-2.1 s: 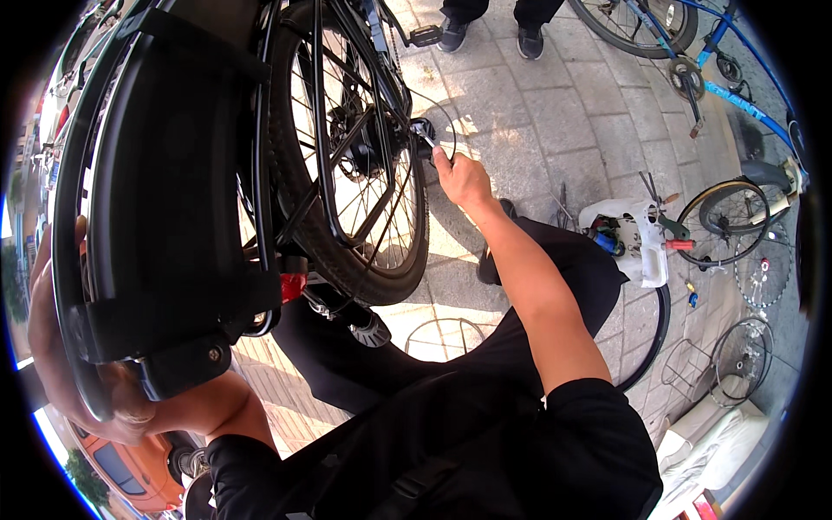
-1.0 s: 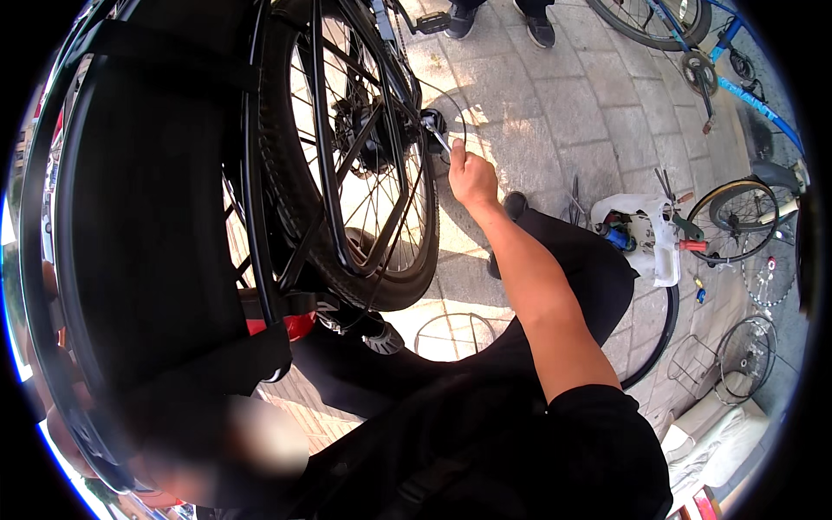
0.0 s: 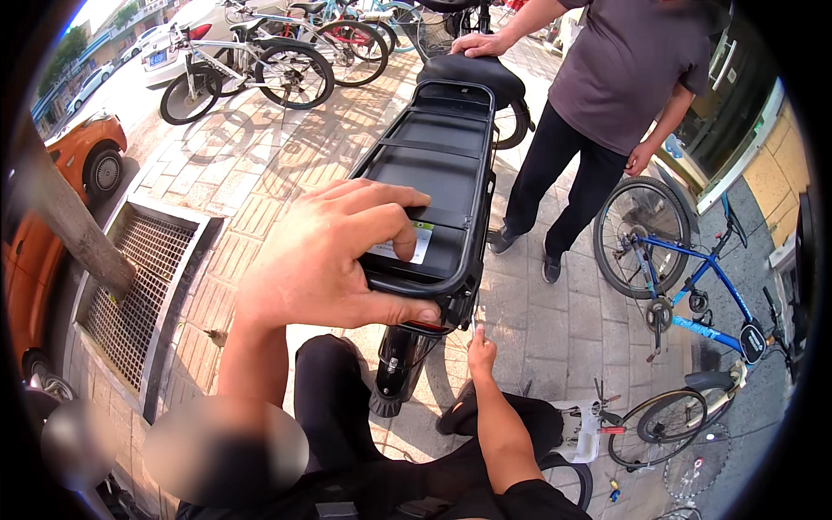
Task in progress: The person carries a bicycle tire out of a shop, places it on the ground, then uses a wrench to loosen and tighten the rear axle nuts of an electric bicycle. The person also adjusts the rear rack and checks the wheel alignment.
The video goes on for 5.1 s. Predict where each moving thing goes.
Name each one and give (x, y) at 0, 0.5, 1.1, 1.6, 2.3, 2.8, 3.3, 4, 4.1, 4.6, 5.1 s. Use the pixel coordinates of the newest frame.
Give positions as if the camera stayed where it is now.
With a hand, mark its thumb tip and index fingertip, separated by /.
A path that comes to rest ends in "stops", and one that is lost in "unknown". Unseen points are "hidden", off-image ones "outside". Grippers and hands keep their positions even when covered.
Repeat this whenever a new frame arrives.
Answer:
silver open-end wrench: (480, 325) hidden hidden hidden hidden hidden (489, 294) (480, 276) stops
black electric bicycle: (429, 208) (390, 216) (432, 217) (427, 206) (427, 203) (433, 221) (470, 289) (457, 264) (459, 260) (444, 261) (438, 263)
left hand: (420, 318)/(390, 252) (263, 190)/(311, 151) (350, 183)/(388, 172) (354, 192)/(387, 181) (373, 195)/(394, 186) (332, 193)/(362, 168) (224, 272)/(264, 153) (241, 243)/(265, 176) (236, 242)/(280, 182) (219, 288)/(267, 218) (247, 281)/(271, 240)
right hand: (481, 327)/(470, 348) (507, 336)/(502, 354) (508, 351)/(508, 363) (503, 349)/(502, 357) (508, 349)/(509, 352) (517, 340)/(513, 344) (504, 298)/(504, 304) (490, 259)/(493, 260) (488, 257)/(489, 259) (487, 255)/(489, 263) (487, 256)/(489, 266)

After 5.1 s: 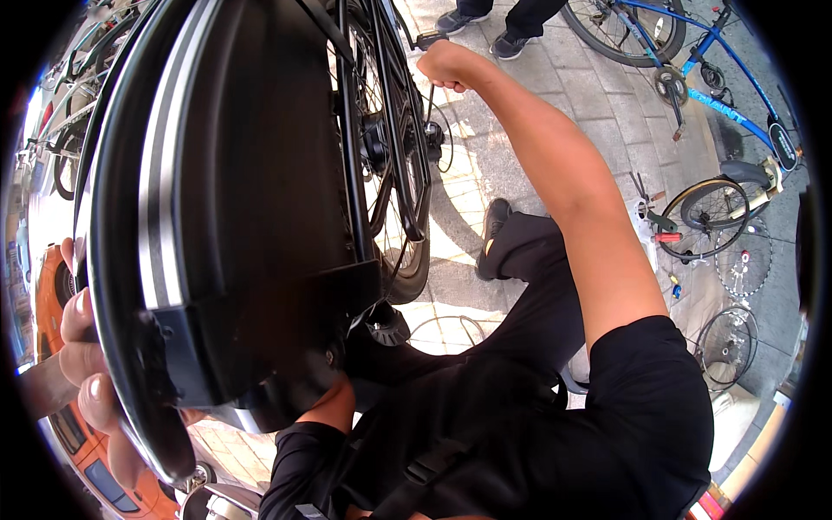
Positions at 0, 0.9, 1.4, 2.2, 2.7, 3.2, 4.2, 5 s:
silver open-end wrench: (430, 100) (422, 107) (440, 145) (458, 154) (442, 103) (436, 114) (463, 160) (426, 114)
black electric bicycle: (279, 195) (325, 304) (449, 352) (442, 365) (416, 307) (395, 293) (352, 230) (733, 196)
left hand: (128, 447)/(93, 391) (357, 298)/(124, 124) (290, 254)/(111, 126) (275, 296)/(83, 149) (252, 280)/(87, 151) (284, 267)/(96, 131) (302, 268)/(109, 124) (201, 364)/(57, 201)
right hand: (425, 67)/(435, 78) (419, 61)/(415, 76) (445, 157)/(443, 150) (470, 176)/(474, 171) (454, 79)/(459, 91) (439, 98)/(448, 106) (434, 118)/(440, 132) (418, 124)/(425, 132)

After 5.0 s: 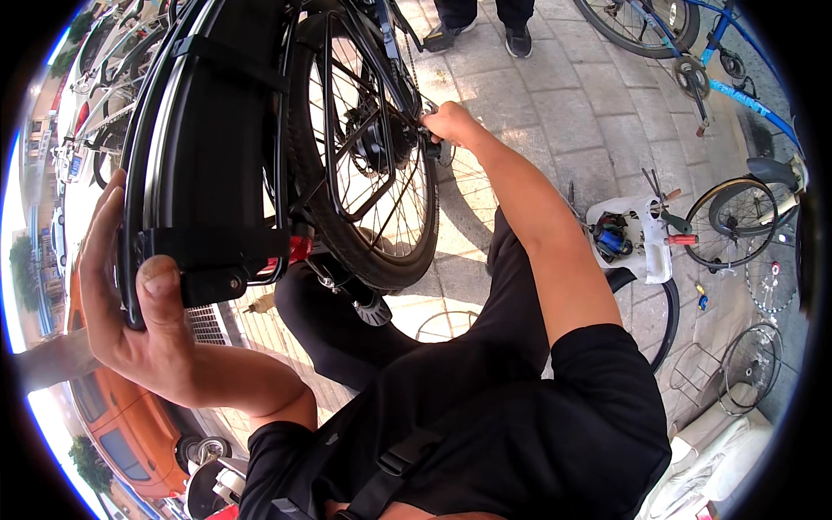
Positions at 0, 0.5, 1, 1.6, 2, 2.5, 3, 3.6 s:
silver open-end wrench: (433, 114) (441, 134) (466, 151) (467, 151) (459, 156) (456, 153) (461, 156) (463, 148)
black electric bicycle: (286, 156) (279, 162) (251, 175) (200, 42) (198, 91) (243, 91) (280, 167) (292, 132)
left hand: (158, 261)/(112, 196) (160, 271)/(108, 200) (173, 260)/(112, 191) (207, 253)/(134, 207) (200, 255)/(131, 208) (189, 261)/(120, 203) (151, 267)/(103, 200) (141, 277)/(102, 213)

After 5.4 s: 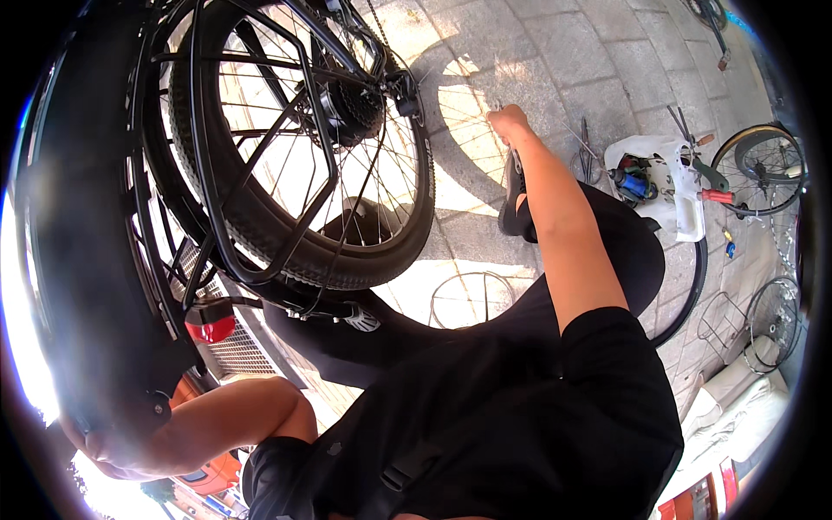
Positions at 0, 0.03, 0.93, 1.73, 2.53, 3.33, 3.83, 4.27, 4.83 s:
silver open-end wrench: (499, 127) (499, 130) (504, 86) (410, 103) (408, 111) (407, 111) (449, 117) (425, 63) (407, 69)
black electric bicycle: (208, 182) (202, 178) (206, 191) (206, 166) (203, 173) (216, 164) (204, 166) (200, 170) (191, 172)
small metal axle nut: (491, 116) (489, 119) hidden (518, 131) stops
left hand: (84, 425)/(59, 378) (84, 422)/(59, 377) (71, 381)/(49, 351) (73, 404)/(52, 365) (76, 418)/(56, 378) (76, 410)/(53, 372) (77, 410)/(54, 368) (84, 428)/(59, 380) (89, 440)/(63, 385)
right hand: (491, 112)/(497, 122) (490, 116)/(496, 125) (484, 107)/(481, 121) (410, 125)/(411, 137) (406, 136)/(404, 150) (419, 130)/(408, 142) (435, 129)/(428, 138) (396, 75)/(407, 80) (387, 85)/(401, 81)

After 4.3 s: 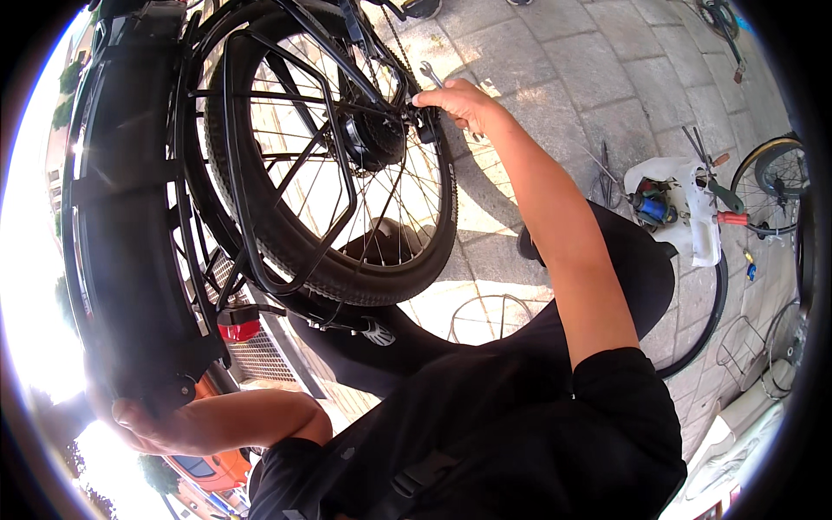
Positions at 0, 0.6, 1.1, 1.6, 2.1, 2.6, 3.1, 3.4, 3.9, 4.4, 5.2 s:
silver open-end wrench: (445, 91) (427, 98) (427, 99) (449, 94) (501, 108) (549, 133) (574, 92) (283, 488) (195, 349) (356, 174) (386, 140)
black electric bicycle: (234, 188) (226, 189) (228, 182) (229, 188) (231, 181) (256, 189) (244, 350) (265, 506) (184, 415) (177, 338) (195, 225)
left hand: (105, 394)/(84, 354) (107, 405)/(89, 358) (104, 408)/(85, 361) (106, 415)/(91, 351) (100, 392)/(84, 350) (104, 371)/(91, 340) (101, 359)/(78, 326) (213, 507)/(159, 483) (209, 365)/(205, 333) (357, 183)/(370, 181) (395, 162)/(397, 151)
right hand: (417, 103)/(428, 107) (409, 113)/(421, 109) (410, 116)/(423, 112) (427, 99)/(438, 106) (480, 90)/(485, 104) (543, 131)/(546, 143) (543, 54)/(539, 64) (110, 500)/(130, 429) (112, 393)/(114, 370) (132, 365)/(133, 341) (134, 416)/(130, 374)

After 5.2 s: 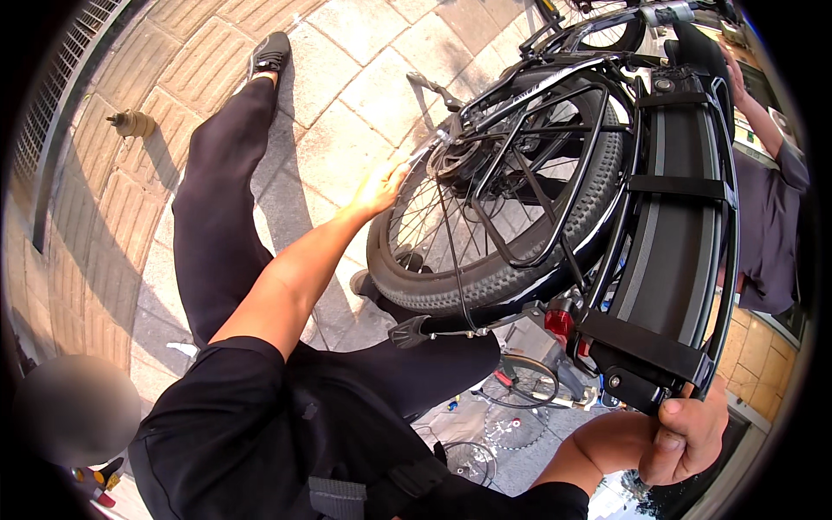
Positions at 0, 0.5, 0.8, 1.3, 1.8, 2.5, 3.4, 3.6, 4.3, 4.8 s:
silver open-end wrench: (422, 151) (428, 149) (428, 145) (430, 147) (427, 145) (444, 104) (369, 176) (313, 200) (420, 141) hidden
black electric bicycle: (591, 195) (596, 185) (593, 186) (608, 189) (626, 227) (618, 212) (606, 184) (611, 199) (587, 157) (584, 156)
left hand: (406, 169)/(410, 161) (416, 163)/(421, 156) (419, 158)/(422, 154) (422, 152)/(416, 163) (417, 156)/(411, 168) (469, 76)/(446, 82) (373, 155)/(377, 167) (325, 186)/(312, 193) (442, 128)/(432, 144) (447, 127)/(434, 140)
right hand: (665, 440)/(673, 404) (665, 427)/(668, 401) (654, 429)/(662, 408) (675, 428)/(671, 388) (668, 418)/(668, 390) (668, 424)/(674, 385) (687, 403)/(674, 380) (674, 427)/(680, 383) (683, 432)/(678, 396) (678, 442)/(675, 407)

